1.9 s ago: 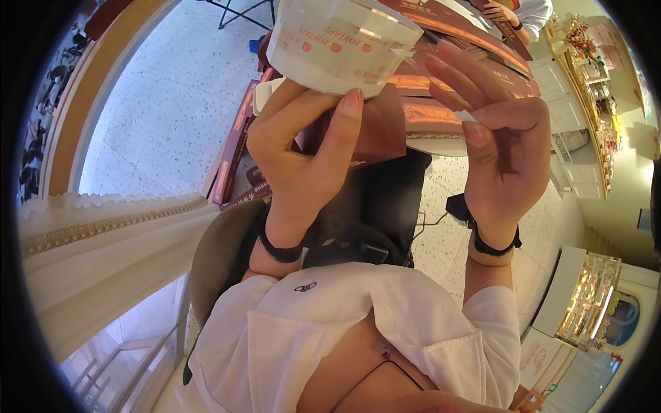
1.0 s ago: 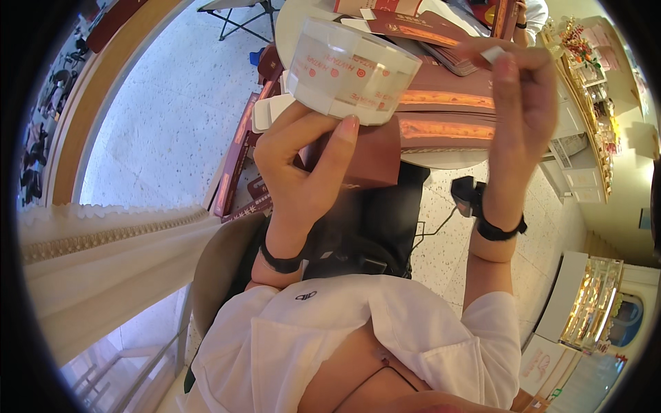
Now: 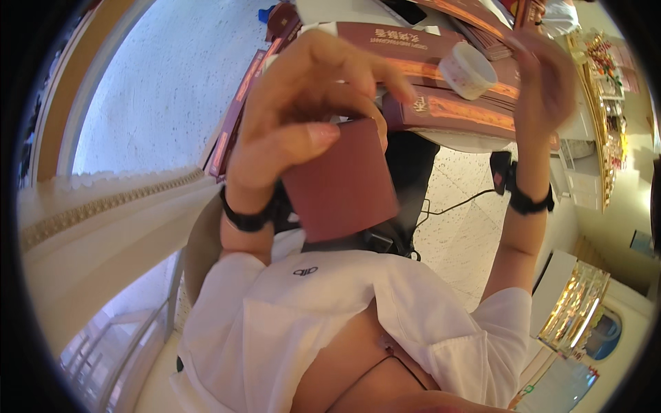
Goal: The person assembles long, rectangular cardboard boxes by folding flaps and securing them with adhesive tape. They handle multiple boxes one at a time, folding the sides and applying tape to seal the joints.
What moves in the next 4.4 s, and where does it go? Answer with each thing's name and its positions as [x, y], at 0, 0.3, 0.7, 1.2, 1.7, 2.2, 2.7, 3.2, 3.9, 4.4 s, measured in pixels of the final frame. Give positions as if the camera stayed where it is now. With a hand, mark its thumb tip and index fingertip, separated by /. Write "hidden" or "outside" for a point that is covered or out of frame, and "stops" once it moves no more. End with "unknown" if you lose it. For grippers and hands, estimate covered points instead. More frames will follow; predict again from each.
long maroon cardboard box: [341, 181] [344, 176] [348, 175] [339, 193] [313, 186] [296, 196] [294, 205] [289, 190] [277, 77] [296, 70]
clear tape strip with white tab: [485, 154] [454, 187] [457, 196] [407, 205] [390, 194] [375, 200] hidden hidden hidden hidden
left hand: [333, 135]/[365, 84] [315, 134]/[385, 116] [328, 145]/[362, 170] [330, 164]/[364, 196] [307, 175]/[339, 210] [280, 214]/[325, 236] [199, 230]/[263, 247] [160, 330]/[177, 321] [186, 141]/[180, 112] [272, 104]/[271, 84]
right hand: [523, 48]/[529, 40] [448, 189]/[473, 181] [445, 199]/[464, 206] [431, 189]/[441, 210] [407, 186]/[419, 202] [391, 182]/[405, 204] [409, 291]/[349, 193] [296, 173]/[264, 123] [257, 115]/[256, 81] [261, 70]/[279, 49]

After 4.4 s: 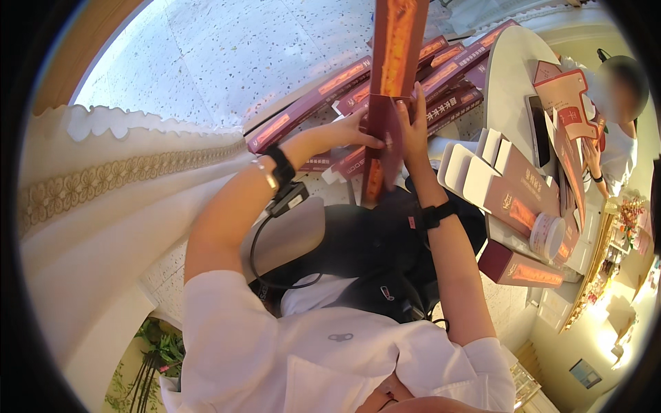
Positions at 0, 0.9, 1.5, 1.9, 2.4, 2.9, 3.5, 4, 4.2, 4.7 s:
long maroon cardboard box: [390, 98] [417, 115] [402, 83] [402, 83] [402, 83] [402, 83] [402, 83] [402, 83] [402, 83] hidden
long maroon cardboard box: hidden [407, 140] [407, 140] [407, 140] [407, 140] [411, 129] [414, 127] [414, 138] [405, 135] [393, 75]
left hand: [380, 144]/[381, 115] [393, 110]/[386, 106] [355, 116]/[347, 112] [365, 113]/[360, 113] [391, 146]/[389, 146] [382, 153]/[374, 145] [391, 160]/[371, 143] [394, 163]/[388, 147] [378, 165]/[374, 150] [358, 135]/[345, 113]
right hand: [394, 106]/[413, 88] [404, 138]/[419, 131] [410, 160]/[405, 150] [420, 212]/[412, 201] [455, 256]/[452, 245] [486, 283]/[516, 271] [491, 254]/[524, 248] [486, 254]/[518, 252] [489, 261]/[521, 262] [481, 252]/[515, 250]

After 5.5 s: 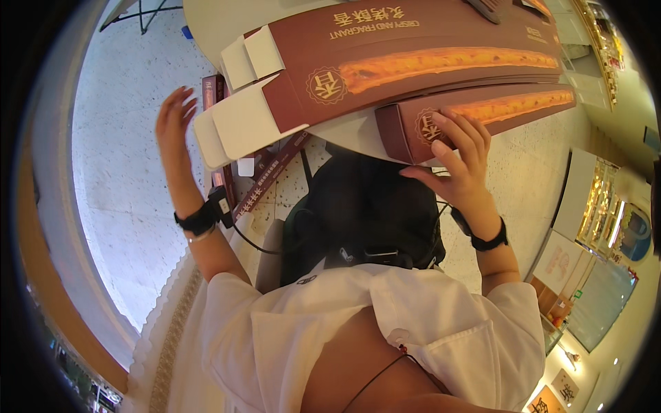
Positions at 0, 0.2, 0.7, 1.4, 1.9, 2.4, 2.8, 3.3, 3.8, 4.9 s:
white tape roll with red print: [502, 77] [502, 77] [502, 77] [502, 77] [502, 77] [502, 77] [502, 77] [502, 77] hidden [500, 133]
long maroon cardboard box: [475, 116] [493, 111] [487, 294] [424, 273] [362, 234] [417, 410] outside [481, 264] [434, 255] [478, 228]
left hand: [181, 101]/[187, 88] [132, 134]/[134, 116] [433, 345]/[461, 361] [259, 333]/[183, 275] [164, 298]/[136, 252] outside [445, 389]/outside [476, 285]/[510, 277] [440, 285]/[478, 271] [496, 266]/[514, 229]
right hand: [406, 167]/[430, 130] [459, 154]/[466, 99] [480, 288]/[517, 305] [540, 15]/outside [532, 84]/[525, 71] [577, 74]/[576, 61] [544, 35]/[538, 21] outside unknown

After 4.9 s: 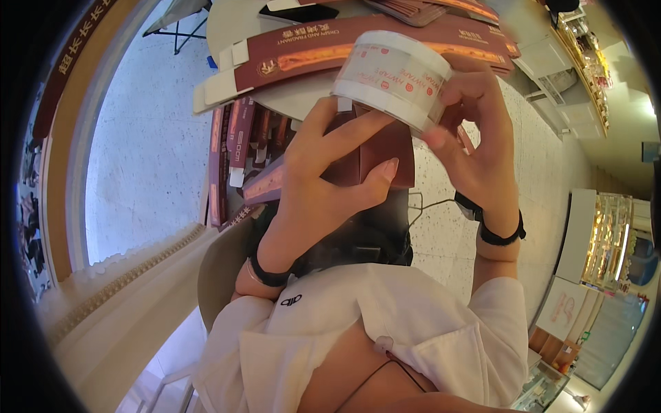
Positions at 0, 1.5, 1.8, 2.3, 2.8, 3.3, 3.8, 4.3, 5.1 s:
white tape roll with red print: [393, 81] [397, 81] [393, 65] [380, 57] [383, 59] [427, 88] [417, 95] [424, 99] [424, 99]
long maroon cardboard box: [377, 155] [375, 171] [369, 158] [361, 150] [386, 140] [394, 164] [353, 218] [314, 223] [315, 272]
clear tape strip with white tab: hidden [441, 147] [463, 151] [471, 176] [588, 133] [510, 55] [512, 147] [479, 282] [372, 266]
left hand: [383, 166]/[380, 114] [412, 148]/[395, 135] [395, 137]/[376, 124] [384, 124]/[367, 117] [381, 120]/[365, 113] [407, 149]/[401, 127] [338, 209]/[343, 161] [329, 205]/[366, 158] [336, 262]/[397, 223]
right hand: [416, 124]/[449, 96] [437, 141]/[457, 146] [451, 146]/[473, 165] [468, 158]/[472, 178] [596, 147]/[584, 128] [522, 64]/[507, 60] [426, 89]/[428, 93] [450, 277]/[483, 278] [403, 274]/[423, 300]

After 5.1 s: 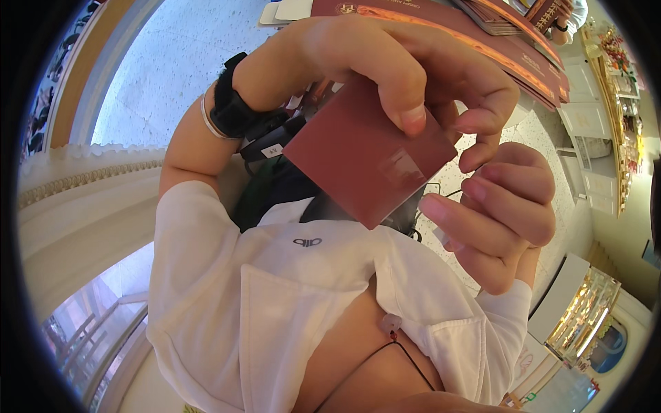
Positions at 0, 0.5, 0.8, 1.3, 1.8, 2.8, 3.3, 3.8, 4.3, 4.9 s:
long maroon cardboard box: [367, 153] [384, 130] [436, 138] [424, 178] [426, 192] [443, 140] [218, 94] [650, 234] [569, 161] [551, 135]
flattened long maroon box: hidden hidden hidden hidden hidden [559, 46] [559, 46] [559, 46] [528, 33] [510, 28]
clear tape strip with white tab: [415, 184] [415, 189] [410, 193] [412, 201] [415, 224] hidden hidden hidden hidden hidden
left hand: [405, 135]/[462, 134] [443, 99]/[533, 137] [410, 96]/[510, 112] [379, 119]/[481, 115] [377, 125]/[473, 114] [368, 61]/[435, 20] unknown
right hand: [443, 203]/[460, 236] [438, 192]/[449, 233] [444, 186]/[448, 236] [425, 170]/[451, 218] [456, 226]/[483, 271] [441, 166]/[448, 143] [290, 184]/[320, 67] unknown

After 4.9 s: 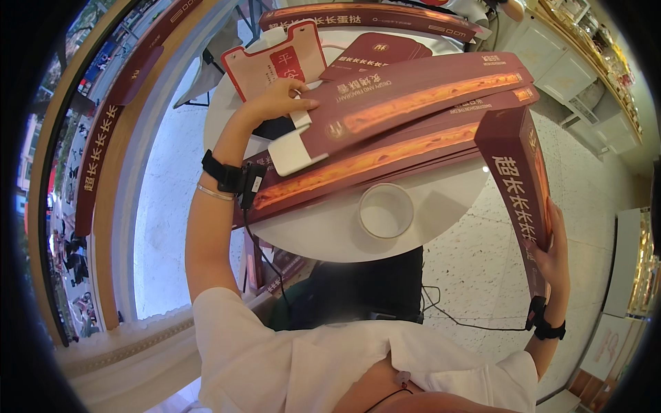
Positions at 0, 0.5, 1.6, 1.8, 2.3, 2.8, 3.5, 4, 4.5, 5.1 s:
long maroon cardboard box: [519, 191] [497, 134] [371, 283] [324, 342] [354, 359] [354, 359] [354, 359] [354, 359] [354, 359] hidden
flattened long maroon box: [413, 95] [391, 134] [391, 134] [391, 134] [391, 134] hidden hidden hidden hidden hidden
maroon cardboard handle sleeve: [374, 56] [374, 56] [198, 113] [194, 247] [295, 294] [295, 311] [310, 329] [310, 341] [311, 342] [332, 339]
left hand: [315, 103]/[311, 99] [277, 100]/[284, 78] [148, 166]/[159, 160] [157, 275]/[166, 264] [247, 286]/[253, 281] [261, 296]/[265, 292] [323, 332]/[282, 287] [322, 350]/[288, 295] [319, 355]/[296, 308] [321, 346]/[308, 313]
right hand: [528, 246]/[544, 198] [511, 176]/[521, 123] [446, 301]/[432, 264] [382, 324]/[350, 302] [365, 277]/[357, 256] [329, 319]/[310, 294] [326, 330]/[304, 306] [323, 342]/[293, 319] [332, 343]/[319, 315] [349, 339]/[329, 332]

